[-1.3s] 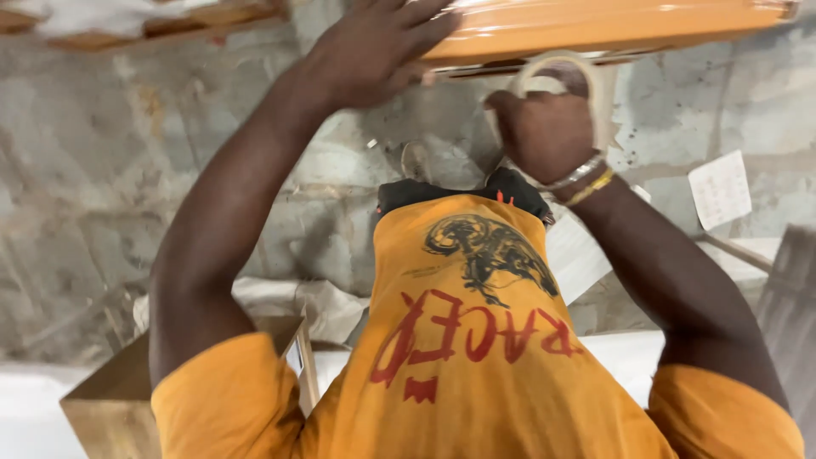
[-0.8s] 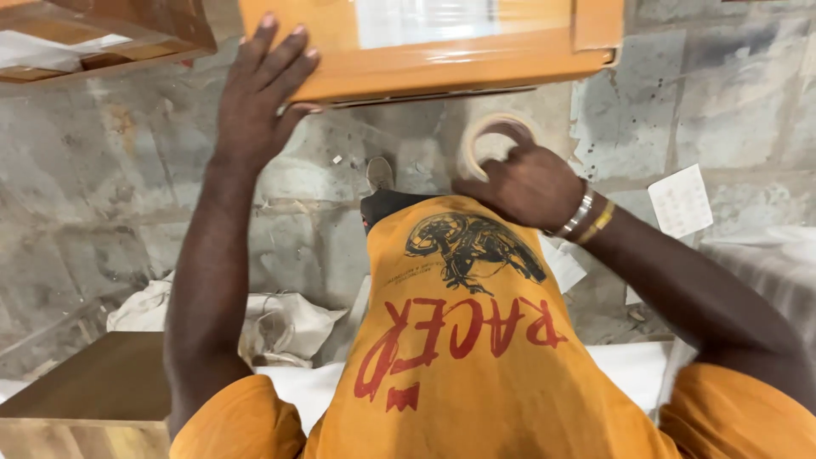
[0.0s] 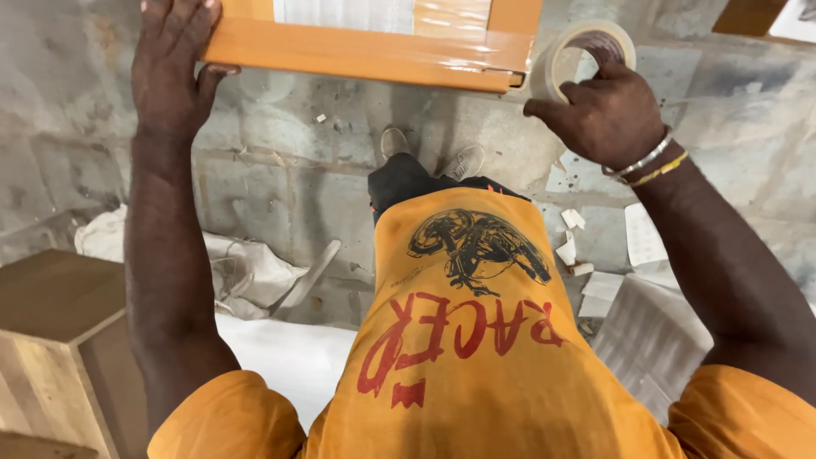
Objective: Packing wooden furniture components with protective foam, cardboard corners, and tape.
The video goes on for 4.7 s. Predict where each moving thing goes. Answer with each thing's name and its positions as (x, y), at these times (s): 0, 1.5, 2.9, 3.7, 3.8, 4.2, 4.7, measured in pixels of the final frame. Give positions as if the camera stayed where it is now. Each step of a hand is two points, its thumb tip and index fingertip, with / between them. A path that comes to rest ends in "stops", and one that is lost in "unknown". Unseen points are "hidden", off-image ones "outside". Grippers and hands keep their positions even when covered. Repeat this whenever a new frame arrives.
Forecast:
roll of clear packing tape: (589, 64) (606, 35) outside outside outside outside outside
left hand: (241, 62)/(213, 4) (453, 83)/(496, 37) (580, 90)/(580, 68) outside outside outside outside
right hand: (538, 116)/(534, 111) (560, 100)/(541, 92) (591, 34)/(570, 34) outside outside outside outside

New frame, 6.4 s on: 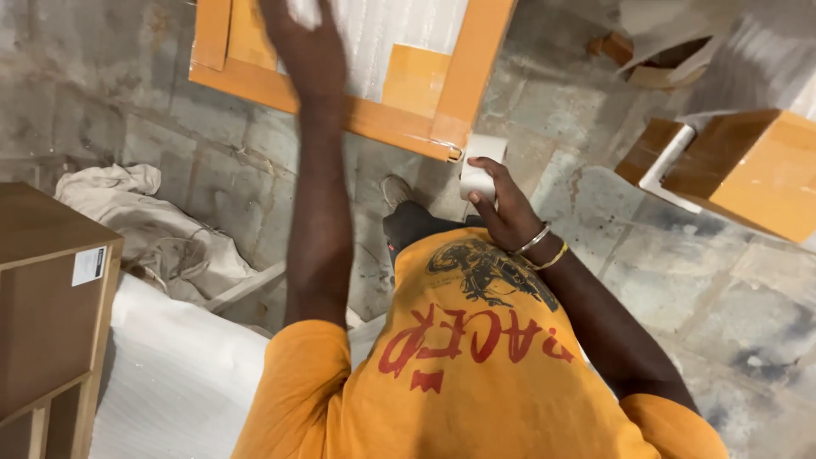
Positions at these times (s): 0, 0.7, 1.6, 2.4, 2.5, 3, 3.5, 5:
roll of clear packing tape: (483, 167) (440, 117) (480, 183) (487, 164) (490, 164) (768, 217) hidden hidden
right hand: (472, 191)/(473, 157) (425, 135)/(439, 100) (455, 176)/(481, 171) (448, 174)/(461, 149) (452, 172)/(467, 147) (726, 206)/(791, 201) unknown

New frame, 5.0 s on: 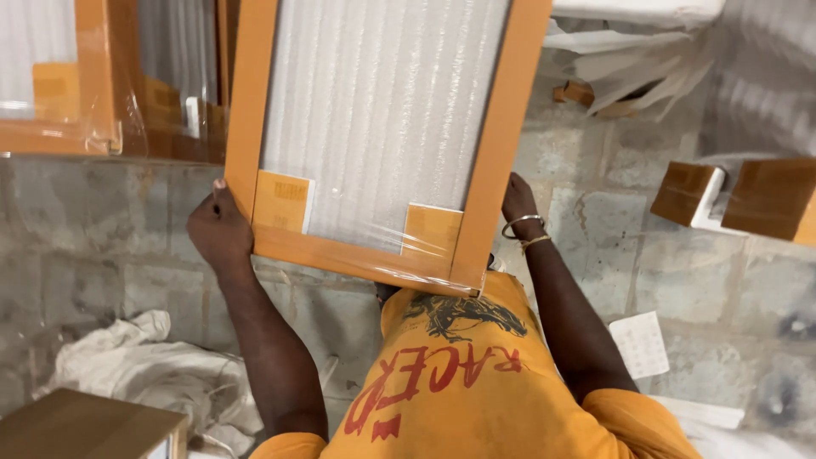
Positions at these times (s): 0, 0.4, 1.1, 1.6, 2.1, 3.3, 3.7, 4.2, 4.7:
left hand: (220, 181)/(232, 192) (216, 180)/(233, 198) (216, 181)/(235, 202) (214, 182)/(234, 206) (213, 186)/(234, 216) (216, 185)/(235, 213) (217, 184)/(234, 201) (218, 186)/(227, 194) (220, 188)/(227, 196)
right hand: (491, 184)/(490, 179) (510, 147)/(507, 147) (500, 126)/(504, 129) (486, 135)/(494, 125) (498, 130)/(505, 122) (499, 123)/(499, 129) (498, 117)/(501, 121) (510, 115)/(514, 118) (504, 117)/(512, 120)

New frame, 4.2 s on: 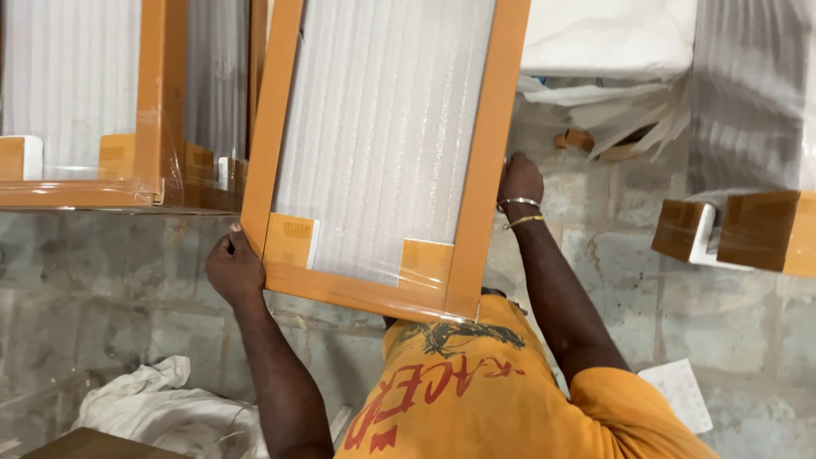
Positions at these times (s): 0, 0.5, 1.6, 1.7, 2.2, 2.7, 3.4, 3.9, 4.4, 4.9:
left hand: (237, 225)/(245, 232) (238, 226)/(244, 234) (212, 266)/(238, 246) (216, 264)/(240, 247) (237, 242)/(243, 236) (236, 241)/(254, 240) (235, 247)/(245, 234) (235, 249)/(248, 237) (239, 244)/(247, 236) (247, 239)/(248, 238)
right hand: (504, 162)/(509, 164) (500, 164)/(508, 166) (507, 139)/(527, 119) (484, 148)/(515, 115) (483, 165)/(518, 123) (468, 172)/(486, 144) (465, 182)/(469, 162) stops

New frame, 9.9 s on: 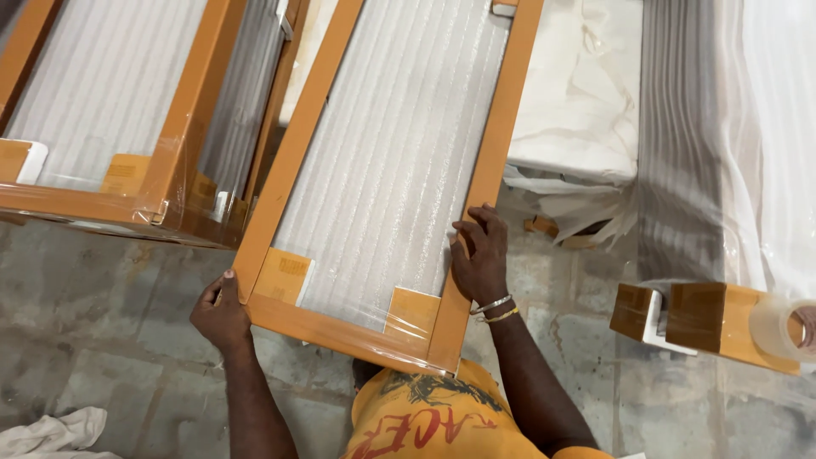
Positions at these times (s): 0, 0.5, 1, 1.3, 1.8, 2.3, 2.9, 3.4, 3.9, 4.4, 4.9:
right hand: (455, 241)/(457, 228) (454, 240)/(456, 228) (452, 239)/(456, 229) (450, 240)/(455, 230) (451, 239)/(456, 229) (452, 242)/(455, 230) (451, 242)/(454, 230) (450, 240)/(455, 230) (449, 239)/(455, 229) (450, 239)/(454, 229) (507, 233)/(507, 230)

